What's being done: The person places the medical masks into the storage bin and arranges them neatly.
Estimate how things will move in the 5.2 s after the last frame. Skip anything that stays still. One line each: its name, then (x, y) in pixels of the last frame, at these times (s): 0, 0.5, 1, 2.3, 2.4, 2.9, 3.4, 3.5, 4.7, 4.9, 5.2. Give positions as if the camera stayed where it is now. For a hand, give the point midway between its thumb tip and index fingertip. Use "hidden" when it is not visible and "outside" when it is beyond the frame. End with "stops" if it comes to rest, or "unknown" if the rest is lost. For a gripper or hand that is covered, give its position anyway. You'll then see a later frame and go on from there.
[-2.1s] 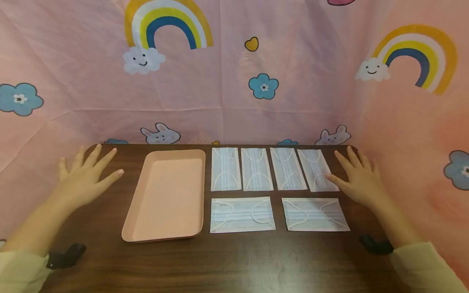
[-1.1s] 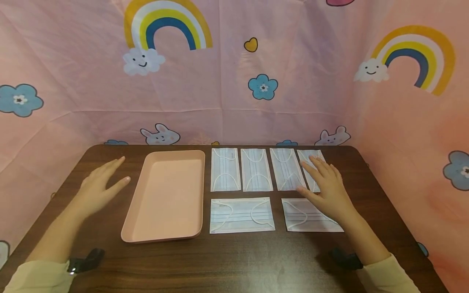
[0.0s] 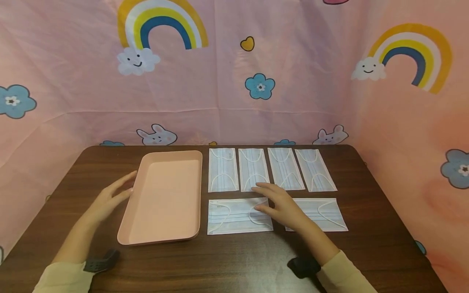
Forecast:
light blue medical mask: (240, 216) (240, 216) (240, 216) (240, 216) (240, 216) (239, 216) (236, 207) (236, 206) (219, 186) (212, 184) (202, 182)
right hand: (246, 198) (237, 204) (235, 205) (234, 208) (234, 208) (233, 205) (234, 196) (234, 194) (219, 179) (213, 178) (202, 176)

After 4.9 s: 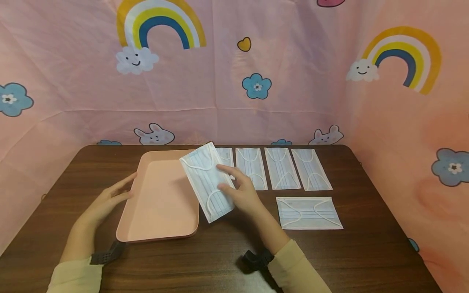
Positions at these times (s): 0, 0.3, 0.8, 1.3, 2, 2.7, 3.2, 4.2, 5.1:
light blue medical mask: (210, 181) (199, 179) (181, 172) (169, 173) (163, 186) (155, 195) stops
right hand: (210, 176) (199, 174) (181, 166) (167, 166) (161, 174) (158, 188) (158, 193) (154, 196) (176, 205)

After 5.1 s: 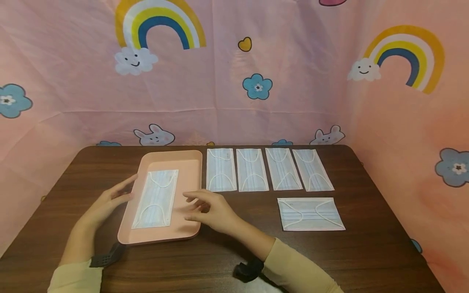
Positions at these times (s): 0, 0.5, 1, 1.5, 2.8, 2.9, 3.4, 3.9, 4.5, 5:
light blue medical mask: (310, 214) (310, 214) (310, 214) (310, 214) (310, 213) (311, 214) (309, 214) (305, 215) (302, 212) (299, 201)
right hand: (177, 206) (206, 210) (235, 209) (264, 200) (300, 199) (299, 200) (298, 204) (298, 205) (297, 202) (296, 194)

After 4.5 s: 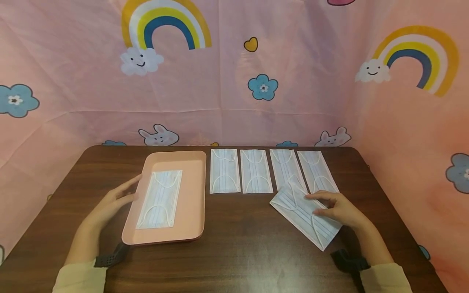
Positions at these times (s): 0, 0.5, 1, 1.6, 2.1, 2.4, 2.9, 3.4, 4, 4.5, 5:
light blue medical mask: (307, 215) (304, 204) (292, 200) (268, 194) (243, 188) (226, 186) (205, 188) (184, 186) (167, 188) (161, 195) (162, 201)
right hand: (302, 205) (301, 197) (291, 194) (267, 188) (241, 182) (227, 179) (205, 182) (185, 180) (167, 183) (162, 188) (160, 192)

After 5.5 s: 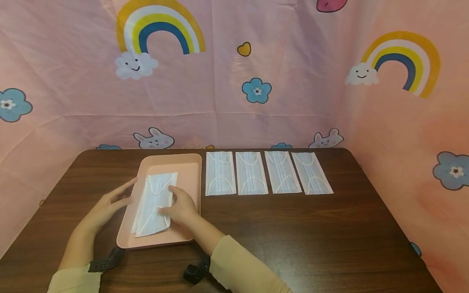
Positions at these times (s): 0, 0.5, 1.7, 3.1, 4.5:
right hand: (156, 198) (158, 202) (151, 204) (185, 196) (264, 153)

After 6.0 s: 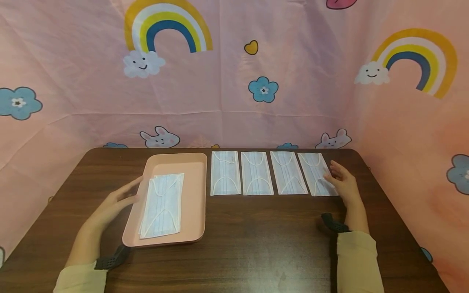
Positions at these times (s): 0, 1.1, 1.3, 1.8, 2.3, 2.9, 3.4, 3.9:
light blue medical mask: (318, 174) (320, 172) (321, 173) (322, 177) (323, 176) (327, 171) (317, 162) (295, 159)
right hand: (321, 167) (320, 170) (321, 169) (321, 172) (323, 173) (329, 169) (320, 163) (299, 160)

